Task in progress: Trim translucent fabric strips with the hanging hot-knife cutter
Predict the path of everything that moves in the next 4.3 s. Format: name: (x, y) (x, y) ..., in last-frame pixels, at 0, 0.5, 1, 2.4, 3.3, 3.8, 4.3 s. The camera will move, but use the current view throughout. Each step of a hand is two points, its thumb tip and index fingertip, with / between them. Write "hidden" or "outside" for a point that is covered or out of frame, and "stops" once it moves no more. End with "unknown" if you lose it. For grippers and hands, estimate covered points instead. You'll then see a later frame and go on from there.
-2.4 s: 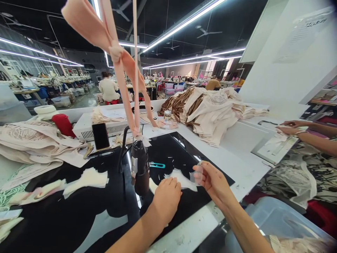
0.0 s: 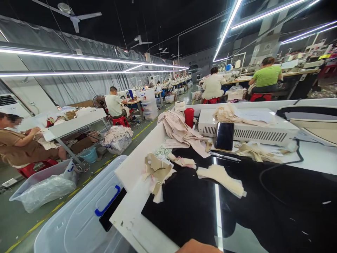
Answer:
translucent curved fabric piece: (245, 240) (245, 240) (245, 240) (247, 242) (247, 235) (258, 249) outside
translucent film strip: hidden hidden outside (247, 242) (247, 236) hidden hidden

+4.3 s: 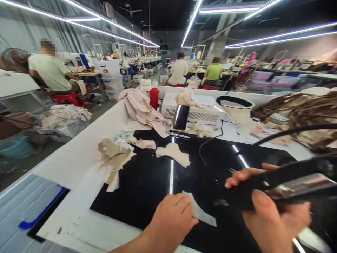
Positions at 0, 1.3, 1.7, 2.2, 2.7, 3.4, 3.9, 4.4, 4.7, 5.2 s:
black hot-knife cutter: (282, 186) (249, 168) (243, 167) (237, 166) (248, 169) (324, 204) (326, 211) (333, 220) (334, 222) (297, 215)
translucent curved fabric piece: (199, 211) (200, 210) (200, 210) (200, 210) (201, 210) (197, 207) (199, 208) (198, 208) (197, 209) (190, 208)
left hand: (201, 217)/(193, 209) (201, 217)/(195, 209) (202, 219)/(196, 210) (203, 218)/(195, 210) (202, 219)/(194, 211) (204, 230)/(199, 212) (204, 228)/(200, 214) (203, 228)/(201, 214) (201, 229)/(199, 214) (170, 208)/(174, 197)
right hand: (253, 187)/(261, 169) (222, 176)/(228, 161) (219, 175)/(225, 161) (212, 173)/(219, 159) (221, 177)/(228, 162) (283, 210)/(283, 186) (279, 213)/(282, 189) (285, 220)/(286, 195) (281, 221)/(283, 197) (243, 212)/(242, 186)

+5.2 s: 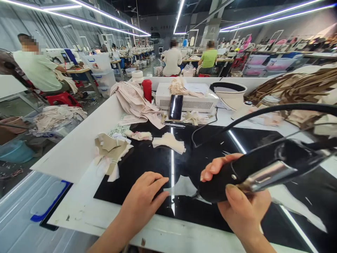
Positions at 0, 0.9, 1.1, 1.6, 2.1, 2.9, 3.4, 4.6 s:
black hot-knife cutter: (259, 171) (211, 163) (214, 167) (231, 161) (244, 161) (228, 164) (226, 172) (247, 161)
translucent curved fabric piece: (184, 187) (171, 192) (171, 193) (179, 189) (188, 192) (187, 195) (184, 195) (181, 187)
left hand: (167, 190)/(170, 181) (156, 187)/(163, 183) (157, 188)/(164, 185) (155, 196)/(169, 192) (180, 201)/(189, 183) (181, 211)/(191, 186) (180, 211)/(192, 185) (176, 180)/(179, 174)
right hand: (225, 181)/(225, 160) (183, 173)/(189, 158) (185, 179)/(191, 159) (202, 174)/(212, 147) (210, 165)/(224, 151) (204, 167)/(216, 154) (204, 176)/(212, 160) (218, 165)/(227, 152)

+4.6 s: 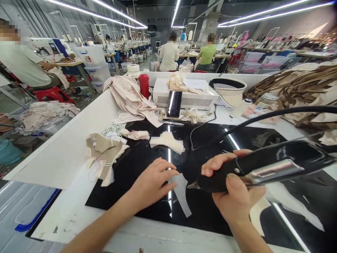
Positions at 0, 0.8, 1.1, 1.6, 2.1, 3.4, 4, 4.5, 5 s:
black hot-knife cutter: (261, 167) (263, 177) (262, 180) (270, 194) (282, 173) (277, 184) (274, 198) (288, 185) (292, 183)
translucent curved fabric piece: (181, 190) (182, 195) (181, 196) (181, 196) (186, 191) (189, 191) (192, 191) (190, 195) (191, 195)
left hand: (176, 183)/(179, 176) (188, 219)/(188, 185) (189, 220)/(189, 185) (189, 220)/(188, 184) (179, 193)/(184, 195) (183, 216)/(190, 201) (184, 218)/(192, 199) (191, 222)/(189, 200) (192, 222)/(195, 197)
right hand: (227, 171)/(235, 155) (227, 180)/(233, 162) (225, 184)/(232, 165) (233, 199)/(234, 176) (244, 173)/(258, 160) (237, 187)/(245, 167) (238, 205)/(238, 178) (260, 186)/(267, 165) (252, 185)/(260, 166)

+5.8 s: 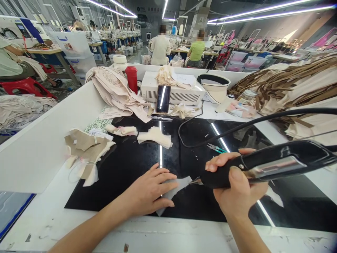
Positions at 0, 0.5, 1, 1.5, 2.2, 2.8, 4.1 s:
black hot-knife cutter: (266, 164) (263, 153) stops
translucent curved fabric piece: (175, 188) (169, 188) (155, 165) (156, 136) (157, 137) (155, 135) (155, 135)
translucent curved fabric piece: hidden (245, 194) (245, 194) (245, 194) (245, 194) (245, 194) (333, 219)
left hand: (174, 205)/(179, 186) (164, 181)/(167, 184) (155, 161)/(157, 156) (152, 132)/(153, 128) (156, 148)/(157, 147) (202, 203)/(208, 205) (215, 208)/(219, 198)
right hand: (230, 164)/(241, 153) (207, 175)/(205, 158) (167, 164)/(167, 170) (162, 133)/(161, 138) (170, 205)/(168, 210) (234, 204)/(228, 196) (235, 200)/(225, 202)

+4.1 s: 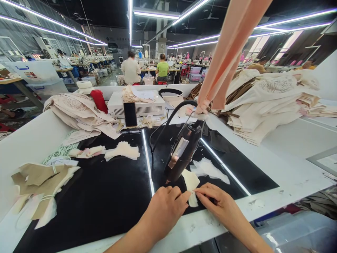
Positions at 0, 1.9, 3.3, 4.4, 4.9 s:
translucent curved fabric piece: (191, 183) (116, 225) (128, 201) (128, 199) (114, 210)
translucent film strip: hidden hidden (202, 167) (240, 170) (146, 211)
left hand: (186, 206)/(187, 195) (128, 201)/(124, 205) (119, 193)/(122, 186) (117, 191)/(121, 185) (152, 223)/(154, 214)

